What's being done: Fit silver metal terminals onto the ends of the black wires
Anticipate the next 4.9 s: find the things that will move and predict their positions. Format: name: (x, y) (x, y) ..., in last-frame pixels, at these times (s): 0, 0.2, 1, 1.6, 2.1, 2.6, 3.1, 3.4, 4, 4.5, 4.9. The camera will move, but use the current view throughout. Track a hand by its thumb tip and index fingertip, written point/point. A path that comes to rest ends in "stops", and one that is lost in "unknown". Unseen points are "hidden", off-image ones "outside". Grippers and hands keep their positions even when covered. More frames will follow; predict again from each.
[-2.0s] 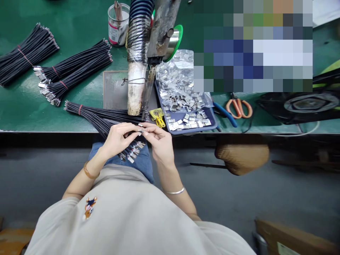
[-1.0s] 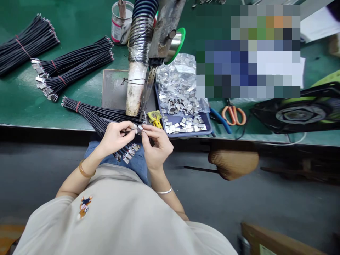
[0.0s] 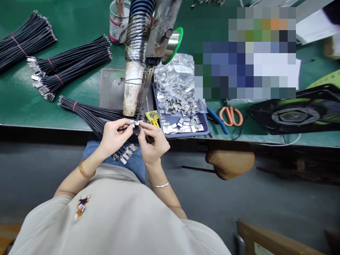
silver metal terminal: (137, 123) (138, 121) (137, 124) (138, 125) (135, 130) (136, 127) (135, 123) (135, 126) (135, 133) (132, 133) (132, 134)
left hand: (133, 127)/(135, 127) (134, 125)/(136, 125) (133, 127)/(136, 127) (133, 129)/(136, 130) (132, 131)/(135, 134) (132, 129)/(134, 131) (133, 125)/(134, 126) (132, 128)/(135, 128) (132, 134)/(133, 138) (129, 132)/(133, 135) (129, 134)/(132, 137)
right hand: (141, 130)/(140, 132) (141, 127)/(139, 130) (141, 127)/(140, 128) (142, 129)/(142, 132) (140, 129)/(142, 132) (142, 130)/(143, 132) (141, 126)/(139, 130) (140, 131)/(140, 135) (139, 129)/(140, 133) (136, 134)/(135, 133) (136, 134)/(134, 136)

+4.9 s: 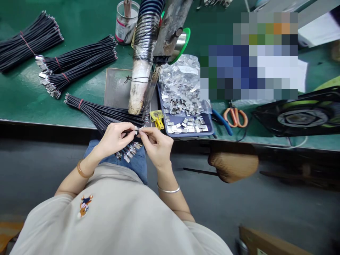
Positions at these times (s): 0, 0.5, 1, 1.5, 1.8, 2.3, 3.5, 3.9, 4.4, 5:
silver metal terminal: (137, 132) (144, 128) (143, 124) (143, 120) (143, 122) (143, 120) (139, 133) hidden hidden hidden
silver metal terminal: hidden hidden hidden hidden hidden hidden hidden hidden (181, 122) (149, 129)
left hand: (134, 132)/(136, 135) (138, 130)/(141, 133) (139, 127)/(139, 132) (139, 123)/(140, 127) (138, 126)/(139, 130) (138, 125)/(139, 128) (136, 133)/(135, 137) (134, 129)/(133, 133) (134, 134)/(139, 136) (134, 131)/(134, 133)
right hand: (141, 132)/(138, 134) (166, 128)/(166, 128) (146, 129)/(145, 132) (145, 125)/(145, 129) (145, 130)/(145, 135) (145, 129)/(145, 134) (205, 128)/(208, 121) (181, 126)/(186, 126) (178, 123)/(186, 126) (151, 131)/(151, 134)

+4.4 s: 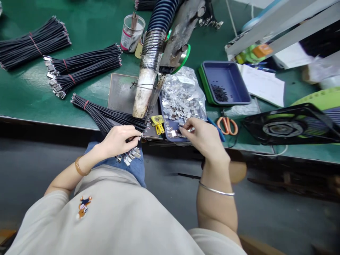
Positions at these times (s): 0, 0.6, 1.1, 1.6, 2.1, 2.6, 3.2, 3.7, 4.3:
silver metal terminal: (181, 127) (152, 132) (143, 130) (145, 126) (147, 127) (150, 126) (146, 126) (147, 123) (147, 123)
left hand: (137, 136)/(141, 138) (137, 133)/(137, 136) (141, 134)/(141, 136) (140, 132)/(142, 131) (142, 134)/(142, 135) (141, 136)/(140, 138) (143, 129)/(143, 131) (143, 126)/(143, 128) (143, 125)/(143, 129)
right hand: (177, 128)/(185, 131) (155, 134)/(154, 137) (145, 133)/(144, 134) (149, 132)/(146, 132) (149, 131)/(148, 132) (153, 131)/(151, 132) (148, 133)/(148, 136) (149, 129)/(146, 130) (148, 129)/(146, 130)

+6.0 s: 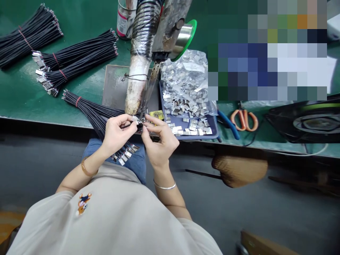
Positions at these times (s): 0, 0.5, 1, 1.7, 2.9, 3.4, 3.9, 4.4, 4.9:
silver metal terminal: (140, 121) (141, 122) (140, 122) (141, 124) (139, 131) (140, 127) (141, 121) (141, 122) (141, 134)
left hand: (137, 124)/(137, 126) (136, 126)/(135, 127) (138, 125)/(137, 126) (136, 127)/(136, 129) (135, 133)/(138, 134) (137, 130)/(137, 134) (136, 123)/(134, 130) (136, 125)/(134, 131) (136, 135)/(136, 139)
right hand: (144, 127)/(144, 132) (145, 129)/(146, 134) (143, 126)/(142, 130) (143, 128)/(142, 131) (143, 133)/(142, 135) (144, 133)/(144, 136) (144, 129)/(143, 134) (144, 132)/(143, 137) (172, 134)/(170, 135)

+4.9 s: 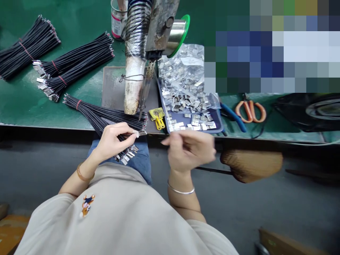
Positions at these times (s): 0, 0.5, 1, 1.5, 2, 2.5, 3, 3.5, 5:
black wire bundle with red band: (98, 115) (98, 115) (97, 119) (73, 126) (93, 107) (88, 110) (91, 112) (93, 116) (93, 116)
silver metal terminal: hidden hidden hidden hidden hidden hidden hidden (192, 113) (139, 128)
left hand: (137, 135)/(137, 139) (128, 138)/(124, 131) (107, 132)/(116, 132) (80, 129)/(76, 135) (107, 105)/(104, 96) (116, 122)/(112, 104) (118, 121)/(121, 112) (124, 124)/(124, 125) (137, 134)/(136, 135)
right hand: (172, 131)/(170, 133) (187, 116)/(190, 120) (184, 115)/(185, 118) (183, 113)/(185, 118) (183, 113)/(185, 117) (183, 113)/(186, 118) (183, 113)/(185, 117) (191, 115)/(194, 119) (140, 131)/(139, 134)

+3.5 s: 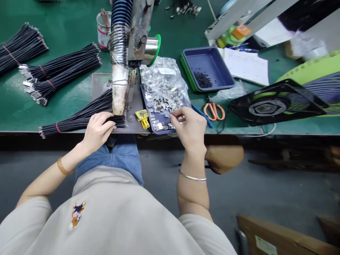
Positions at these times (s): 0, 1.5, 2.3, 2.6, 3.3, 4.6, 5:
silver metal terminal: (171, 115) (128, 129) (133, 125) (130, 125) stops
left hand: (114, 125)/(114, 127) (126, 134)/(125, 136) (127, 131)/(126, 132) (126, 129)/(124, 131) (125, 126)/(124, 131) stops
right hand: (171, 117)/(173, 119) (129, 131)/(127, 134) (137, 131)/(134, 133) (136, 131)/(135, 132) (132, 132)/(131, 135) (133, 127)/(132, 128) (133, 128)/(131, 130)

